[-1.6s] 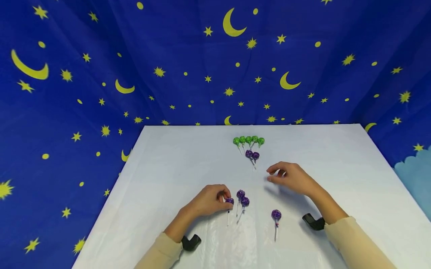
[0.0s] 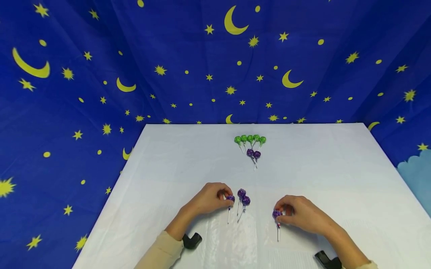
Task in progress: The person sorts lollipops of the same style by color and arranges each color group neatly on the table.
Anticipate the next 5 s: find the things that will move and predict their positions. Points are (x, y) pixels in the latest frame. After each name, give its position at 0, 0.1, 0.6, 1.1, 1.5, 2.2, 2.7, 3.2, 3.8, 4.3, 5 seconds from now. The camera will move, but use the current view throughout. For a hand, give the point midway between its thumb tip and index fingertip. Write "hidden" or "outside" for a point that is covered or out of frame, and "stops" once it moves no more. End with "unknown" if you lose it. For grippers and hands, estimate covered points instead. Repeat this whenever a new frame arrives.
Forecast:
purple lollipop: (230, 200) (230, 199) (230, 187) (237, 172) (236, 168) (239, 161) (241, 158) (242, 158) stops
left hand: (231, 201) (231, 199) (231, 187) (238, 172) (237, 168) (240, 162) (241, 159) (242, 157) (244, 155) (245, 154) (241, 151)

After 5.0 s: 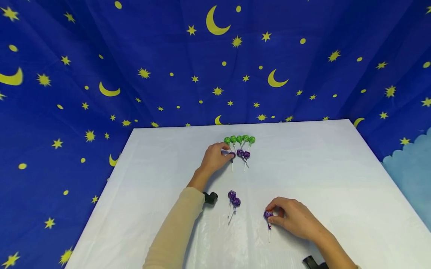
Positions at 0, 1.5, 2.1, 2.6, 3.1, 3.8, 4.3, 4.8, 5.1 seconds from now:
purple lollipop: (268, 217) (267, 217) (267, 217) (267, 218) (266, 217) (264, 194) (260, 182) (259, 175) (257, 172)
left hand: (230, 152) (230, 177) (231, 194) stops
right hand: (267, 217) (265, 218) (265, 218) (265, 218) (264, 217) (263, 195) (259, 182) (258, 175) (257, 171)

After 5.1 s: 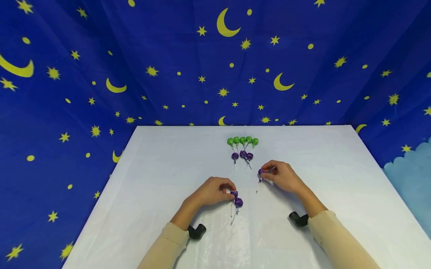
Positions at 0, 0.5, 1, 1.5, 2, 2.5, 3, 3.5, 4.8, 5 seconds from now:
purple lollipop: (261, 173) (259, 168) (258, 161) stops
right hand: (261, 173) (258, 166) (258, 160) (256, 157) (255, 156) (255, 156) (261, 156) (261, 161) (244, 194) (241, 198)

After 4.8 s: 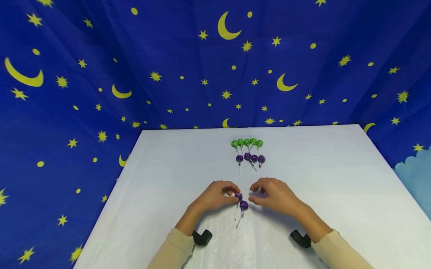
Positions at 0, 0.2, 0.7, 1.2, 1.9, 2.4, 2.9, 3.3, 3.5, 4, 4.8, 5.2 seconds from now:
purple lollipop: (239, 197) (239, 197) (239, 197) (239, 197) (237, 190) (233, 180) (230, 170) (230, 164) (229, 162) (230, 160) stops
left hand: (238, 197) (237, 197) (238, 197) (238, 196) (236, 189) (233, 180) (229, 170) (229, 164) (228, 162) (229, 159) (232, 158) (232, 158)
right hand: (248, 196) (245, 201) (243, 205) stops

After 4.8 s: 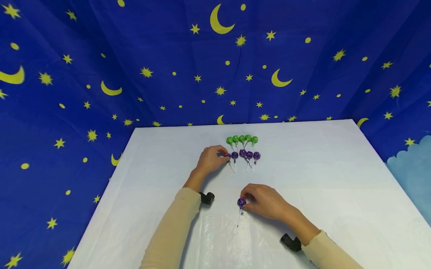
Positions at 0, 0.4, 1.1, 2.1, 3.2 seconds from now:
purple lollipop: (241, 203) (242, 203) (244, 201) (259, 174) hidden
right hand: (240, 204) (240, 204) (244, 200) (259, 175) unknown

